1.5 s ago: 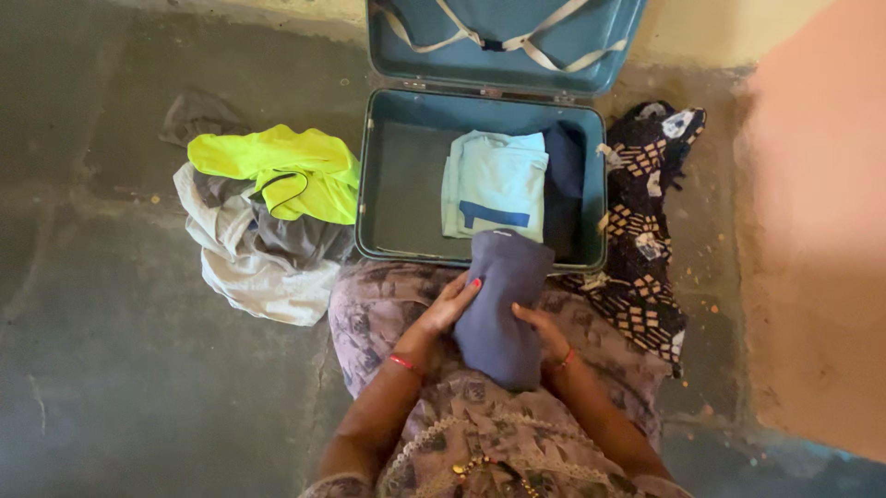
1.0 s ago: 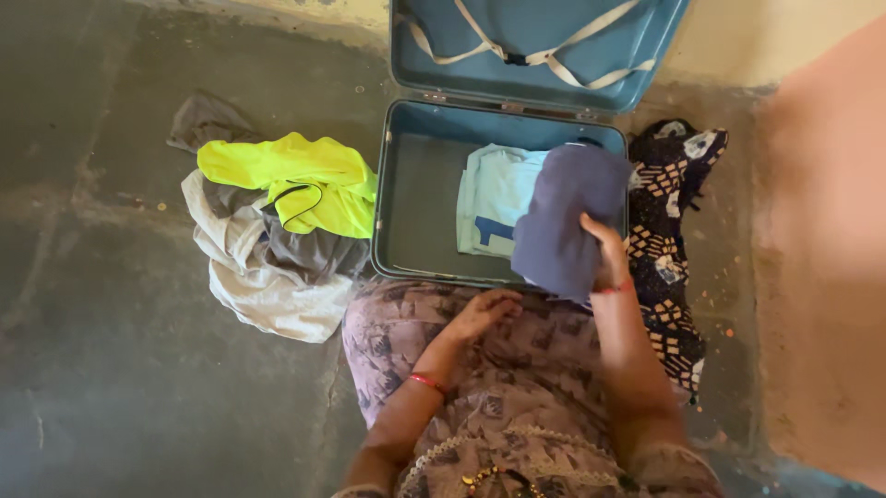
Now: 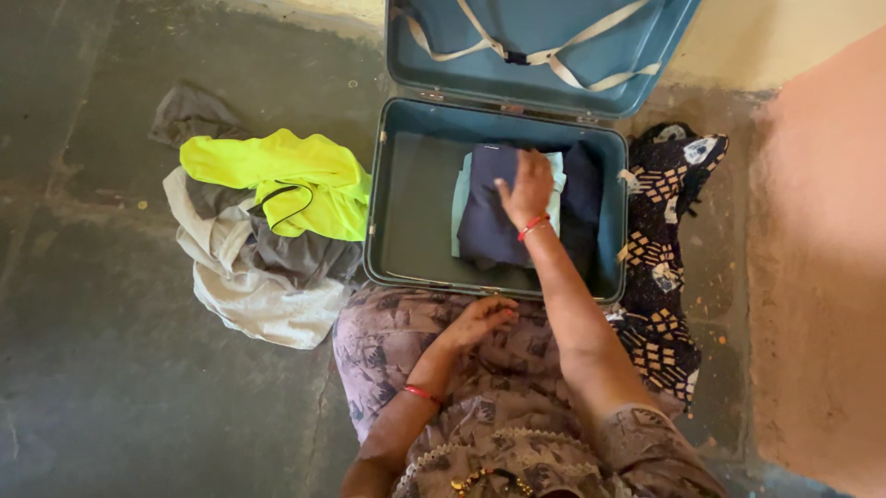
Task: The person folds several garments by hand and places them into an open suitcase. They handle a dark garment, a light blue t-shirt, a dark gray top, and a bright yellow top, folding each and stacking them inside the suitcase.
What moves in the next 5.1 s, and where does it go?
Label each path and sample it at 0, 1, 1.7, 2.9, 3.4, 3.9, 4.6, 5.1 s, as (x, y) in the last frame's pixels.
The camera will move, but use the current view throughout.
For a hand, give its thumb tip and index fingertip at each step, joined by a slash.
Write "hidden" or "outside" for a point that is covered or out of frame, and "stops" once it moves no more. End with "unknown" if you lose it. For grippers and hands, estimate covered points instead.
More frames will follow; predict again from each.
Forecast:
folded dark gray top: (493, 208) (511, 215) stops
bright yellow top: (291, 181) (291, 181) (291, 181) (398, 299) (384, 303) (473, 385) (671, 372) (447, 352)
left hand: (509, 313)/(515, 307) (515, 311)/(521, 304) (469, 276)/(467, 270) (520, 438)/(536, 430) (475, 370)/(475, 359) (483, 420)/(496, 413) (548, 391)/(582, 410) (437, 425)/(432, 407)
right hand: (493, 177)/(519, 143) (467, 251)/(474, 210) (497, 273)/(508, 263) (495, 277)/(505, 273) (508, 417)/(485, 356) (648, 444)/(634, 425) outside (591, 376)/(584, 356)

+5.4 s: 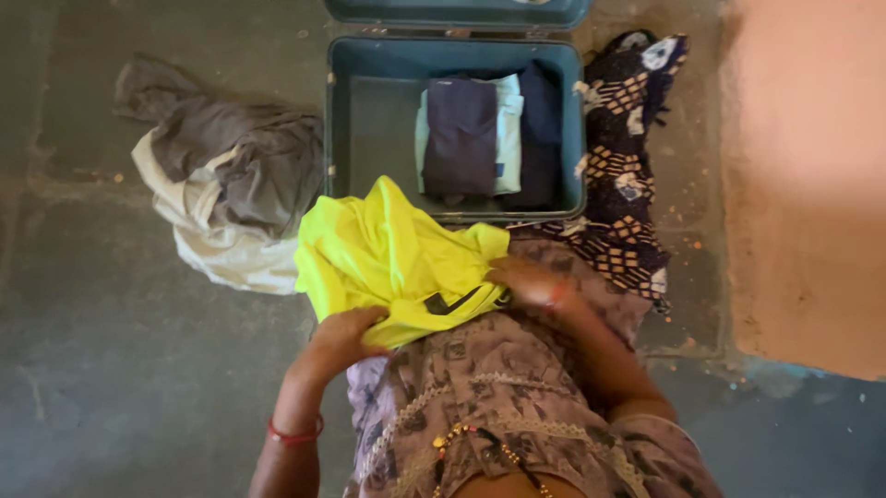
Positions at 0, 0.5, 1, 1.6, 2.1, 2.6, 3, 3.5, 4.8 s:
bright yellow top: (392, 266) (474, 307) (493, 251) (474, 152) (461, 170) (453, 167) (448, 165) (428, 156) (439, 176)
left hand: (386, 349)/(383, 314) (355, 365)/(381, 345) (355, 232)/(372, 213) (317, 238)/(337, 215) (400, 279)/(399, 268) (472, 318)/(470, 290) (462, 302)/(466, 287) (464, 302)/(465, 295) (341, 248)/(369, 231)
right hand: (503, 294)/(489, 277) (563, 289)/(544, 277) (671, 171)/(667, 151) (631, 235)/(622, 223) (591, 253)/(596, 239) (592, 256)/(611, 250) (605, 230)/(612, 224) (457, 199)/(457, 169) (513, 311)/(480, 307)

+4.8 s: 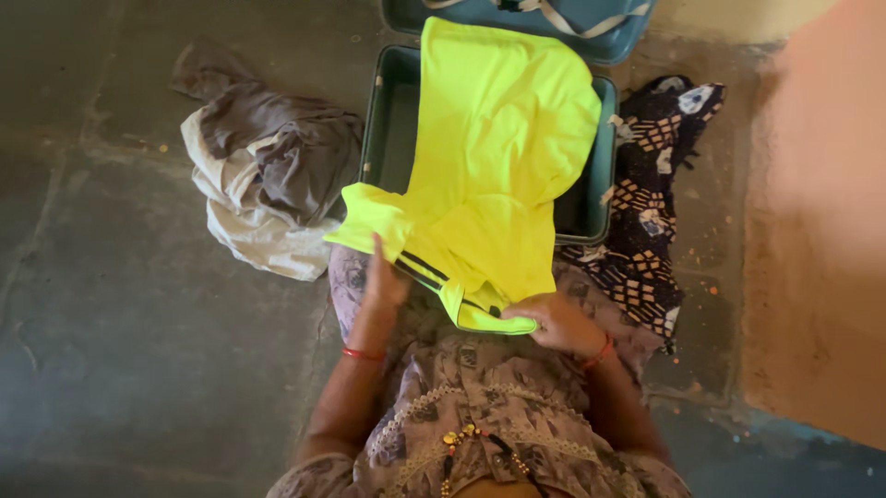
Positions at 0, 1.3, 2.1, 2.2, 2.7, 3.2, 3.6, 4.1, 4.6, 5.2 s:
bright yellow top: (485, 180) (503, 181) (495, 215) (495, 217) (496, 216) (488, 223) (477, 244) (482, 253) (493, 264) (490, 273)
left hand: (376, 234)/(404, 223) (498, 317)/(517, 304) (442, 358)/(478, 342) (441, 356)/(476, 343) (440, 358)/(466, 348) (394, 366)/(434, 350) (401, 367)/(434, 351) (396, 379)/(432, 357) (401, 377)/(426, 357) (406, 378)/(424, 365)
right hand: (537, 323)/(505, 313) (538, 334)/(531, 327) (579, 204)/(587, 190) (572, 201)/(583, 183) (572, 191)/(580, 180) (614, 201)/(615, 206) (556, 186)/(563, 173) (435, 187)/(432, 184) (583, 204)/(580, 195) (541, 221)/(551, 211)

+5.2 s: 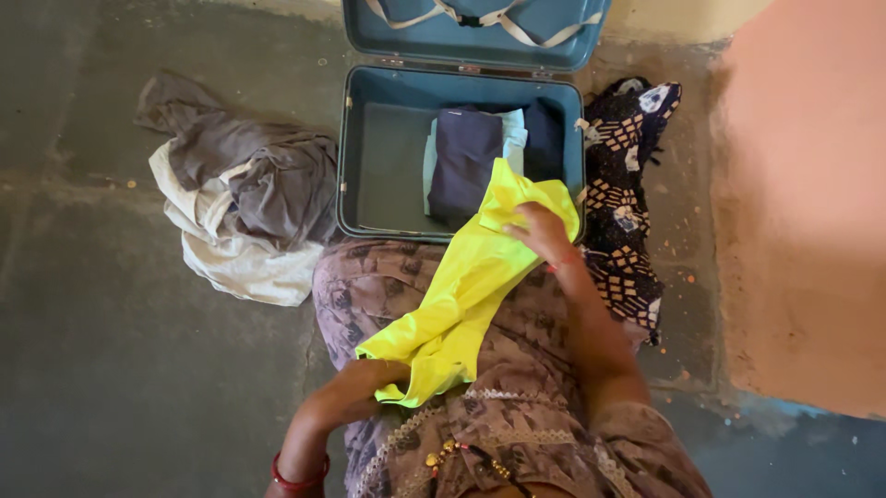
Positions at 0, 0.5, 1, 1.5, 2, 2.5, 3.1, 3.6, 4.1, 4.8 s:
bright yellow top: (464, 284) (475, 281) (476, 290) (479, 273) (488, 279) (492, 283) (480, 311) (491, 315) (492, 308) (501, 321)
left hand: (387, 399)/(405, 384) (397, 404)/(412, 376) (394, 407)/(416, 373) (412, 384)/(424, 360) (449, 276)/(446, 267) (478, 249)/(461, 246) (436, 295)/(425, 293) (500, 266)/(486, 261) (463, 235)/(466, 241) (510, 287)/(495, 274)
right hand: (510, 227)/(518, 217) (599, 188)/(606, 184) (515, 255)/(513, 245) (492, 347)/(474, 301) (487, 387)/(468, 371) (509, 398)/(499, 384) (579, 408)/(554, 398) (596, 419)/(581, 417) (590, 414)/(572, 408) (607, 429)/(596, 424)

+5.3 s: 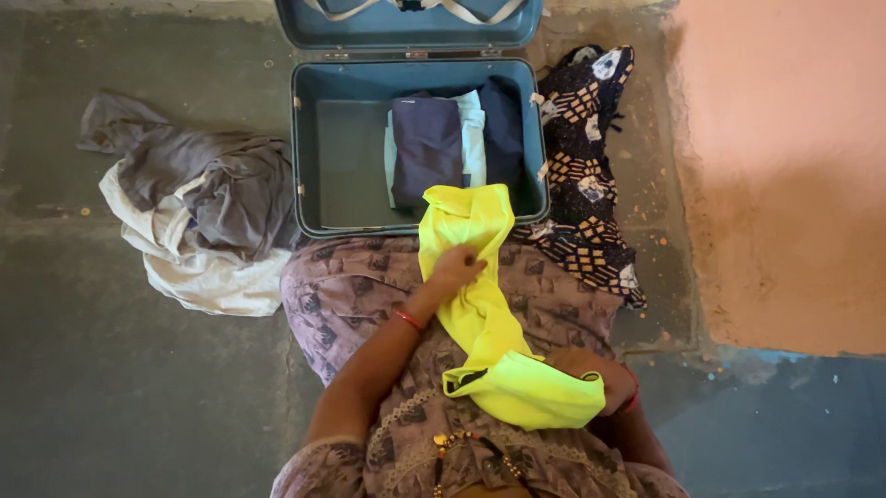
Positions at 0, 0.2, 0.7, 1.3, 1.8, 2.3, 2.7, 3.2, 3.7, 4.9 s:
bright yellow top: (478, 307) (477, 307) (412, 300) (457, 302) (454, 303) (460, 311) (465, 310) stops
left hand: (484, 264)/(473, 261) (433, 212)/(436, 211) (264, 270)/(281, 253) (471, 235)/(465, 218) (420, 351)/(438, 309) (419, 337)/(412, 331) (447, 361)/(464, 329) (444, 335)/(445, 325) (437, 326)/(437, 310) (455, 346)/(466, 337)
right hand: (585, 410)/(569, 404) (583, 407)/(566, 404) (546, 409)/(530, 412) (566, 422)/(542, 418) (563, 425)/(538, 423) (612, 441)/(573, 438) (583, 438)/(557, 443) (591, 433)/(558, 441) (582, 438)/(557, 441) (575, 432)/(546, 441)

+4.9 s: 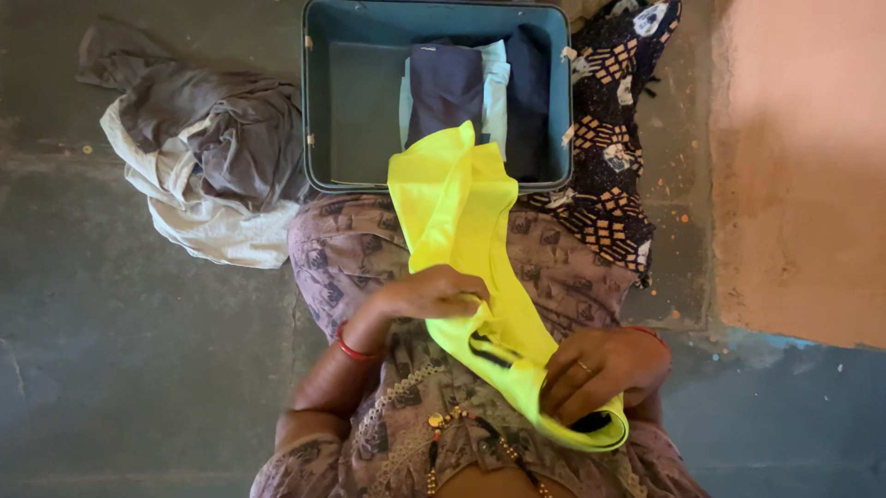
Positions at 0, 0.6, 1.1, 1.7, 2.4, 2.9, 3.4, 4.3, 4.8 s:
bright yellow top: (491, 284) (481, 283) (482, 284) (487, 287) (467, 250) (460, 226) (459, 242) (461, 220) (466, 206)
left hand: (473, 312)/(485, 304) (437, 247)/(423, 221) (456, 230)/(459, 211) (495, 275)/(508, 264) (475, 360)/(470, 356) (461, 297)/(466, 306) (430, 311)/(421, 314) (445, 272)/(454, 257) (405, 234)/(421, 233)
right hand: (599, 415)/(565, 419) (599, 414)/(568, 417) (595, 410)/(566, 416) (591, 405)/(557, 406) (511, 240)/(518, 217) (470, 334)/(462, 264) (495, 328)/(473, 310) (473, 235)/(474, 209) (468, 248)/(465, 218)

